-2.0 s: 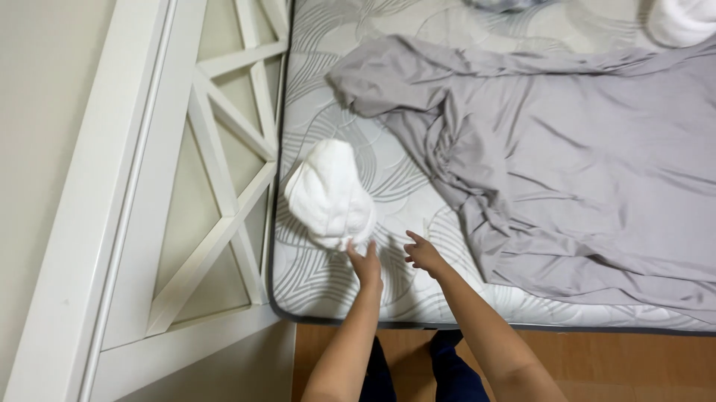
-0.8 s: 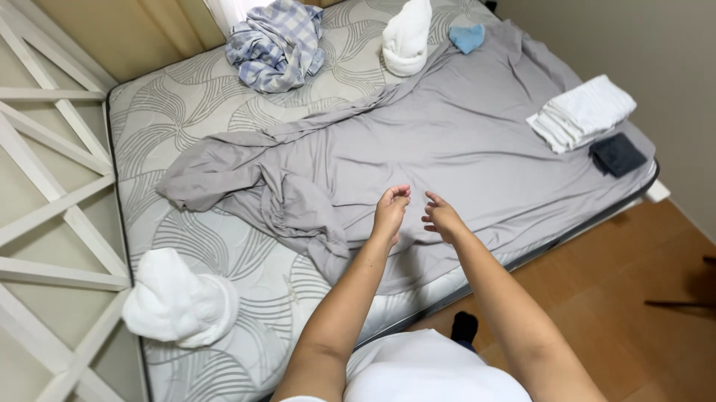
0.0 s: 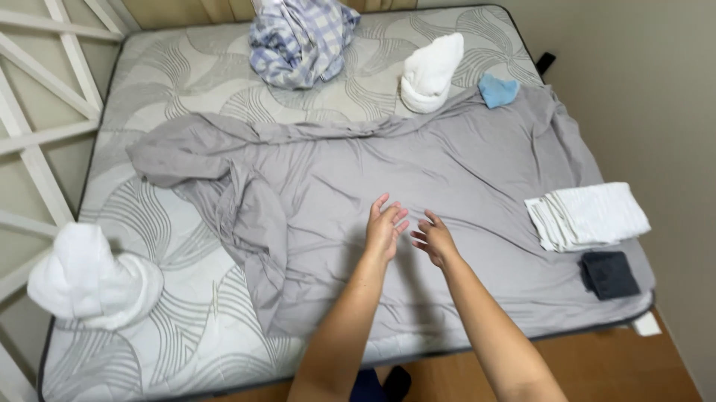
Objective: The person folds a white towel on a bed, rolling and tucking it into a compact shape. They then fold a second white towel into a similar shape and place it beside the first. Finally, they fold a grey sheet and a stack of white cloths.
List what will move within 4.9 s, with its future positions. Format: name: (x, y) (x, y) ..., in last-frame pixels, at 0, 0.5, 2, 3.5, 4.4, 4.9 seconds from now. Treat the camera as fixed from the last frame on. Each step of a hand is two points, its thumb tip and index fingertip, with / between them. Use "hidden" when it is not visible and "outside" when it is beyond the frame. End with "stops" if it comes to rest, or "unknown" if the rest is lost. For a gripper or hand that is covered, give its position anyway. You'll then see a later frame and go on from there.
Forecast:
rolled white towel: (431, 74) (431, 74) (428, 82) (302, 237) (176, 216) (146, 232)
left hand: (396, 203)/(391, 192) (409, 160)/(403, 152) (392, 129)/(396, 126) (292, 292)/(284, 280) (206, 265)/(206, 263) (227, 272)/(237, 270)
right hand: (419, 221)/(425, 207) (451, 168)/(448, 166) (440, 101)/(440, 102) (338, 271)/(342, 274) (229, 241)/(234, 243) (293, 261)/(317, 241)

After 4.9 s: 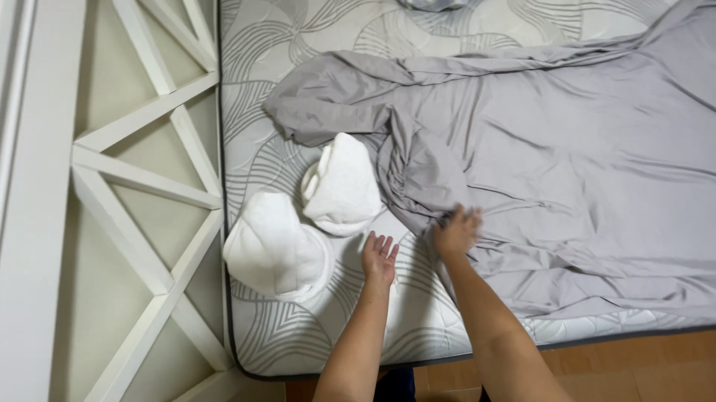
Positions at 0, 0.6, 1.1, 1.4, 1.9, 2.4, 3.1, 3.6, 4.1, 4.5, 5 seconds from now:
grey sheet: (548, 173) (561, 154) (629, 153) (662, 172) (618, 150) (581, 151) (598, 149) stops
left hand: (367, 234)/(370, 231) (495, 272)/(487, 242) (626, 251)/(619, 254) outside (541, 206)/(524, 186) (587, 255)/(591, 239) (671, 225)/(689, 212) outside outside outside outside
right hand: (434, 224)/(461, 203) (531, 242)/(526, 232) outside (633, 294)/(643, 274) (611, 270)/(606, 269) (604, 249)/(599, 245) outside outside outside outside outside

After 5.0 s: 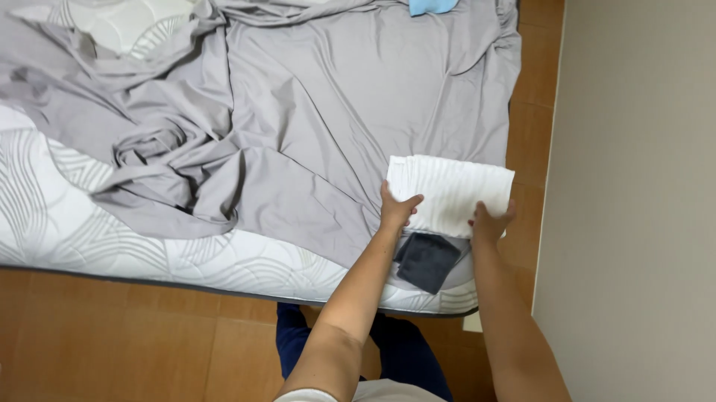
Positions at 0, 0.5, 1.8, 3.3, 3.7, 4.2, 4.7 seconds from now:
grey sheet: (296, 117) (296, 117) (296, 117) (296, 117) (296, 117) (296, 117) (315, 140)
stack of folded white cloths: (450, 195) (464, 180) (70, 194) outside outside stops
left hand: (423, 199)/(386, 182) (435, 188)/(396, 166) outside outside (14, 171)/(28, 163) (98, 187)/(113, 180) (112, 181)/(113, 159)
right hand: (479, 204)/(510, 199) (469, 191)/(471, 196) (189, 192)/(197, 198) (68, 170)/(103, 161) (161, 200)/(188, 196) (221, 188)/(231, 183) (158, 166)/(169, 159)

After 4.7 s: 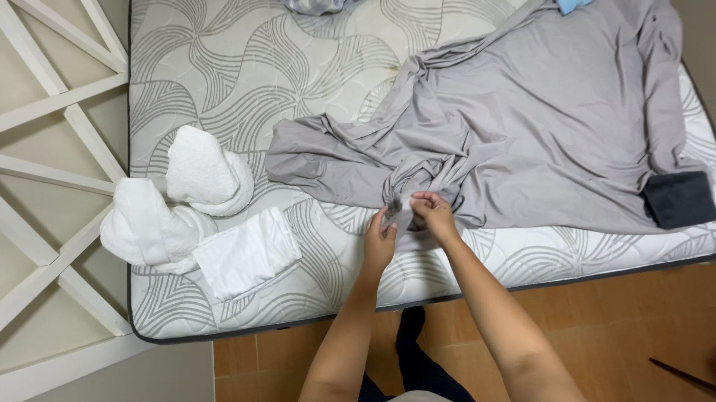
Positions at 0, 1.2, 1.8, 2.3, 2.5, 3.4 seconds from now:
grey sheet: (509, 134) (498, 122) (510, 111) stops
folded dark cloth: (679, 199) (679, 199) (679, 199) (679, 199) (680, 142) outside
left hand: (393, 224)/(387, 206) (424, 180)/(436, 148) (520, 155)/(530, 142) (597, 170)/(603, 160) (579, 171)/(586, 162) (570, 165)/(549, 150)
right hand: (413, 202)/(414, 195) (453, 159)/(448, 158) (562, 180)/(570, 173) (606, 195)/(614, 191) (611, 189)/(627, 187) (563, 172)/(582, 165)

